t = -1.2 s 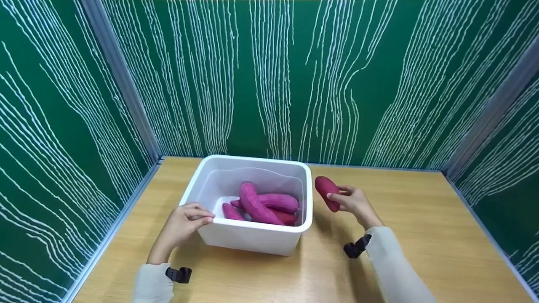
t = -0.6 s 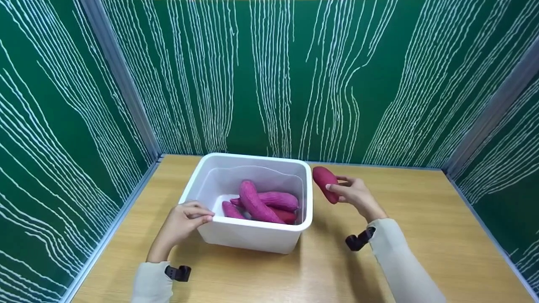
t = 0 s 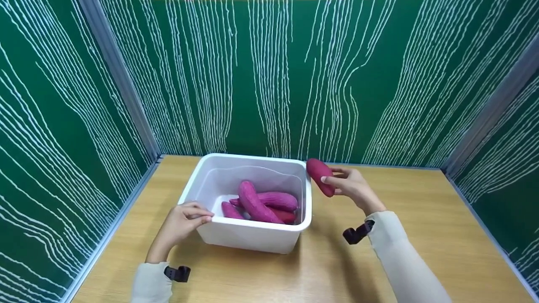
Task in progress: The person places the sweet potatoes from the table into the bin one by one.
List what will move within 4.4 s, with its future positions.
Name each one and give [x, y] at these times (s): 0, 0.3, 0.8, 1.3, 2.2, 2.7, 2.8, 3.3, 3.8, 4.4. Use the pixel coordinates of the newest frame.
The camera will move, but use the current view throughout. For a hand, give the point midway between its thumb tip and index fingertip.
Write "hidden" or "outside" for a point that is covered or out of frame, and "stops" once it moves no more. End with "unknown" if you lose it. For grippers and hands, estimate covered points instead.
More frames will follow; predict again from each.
short dark red sweet potato: [321, 177] [315, 175] [302, 172] [292, 171] [286, 171] [286, 171] [285, 171] [284, 207] stops
right hand: [335, 172] [330, 170] [318, 169] [307, 167] [301, 167] [300, 167] [300, 167] [301, 169] [302, 169] [317, 161]

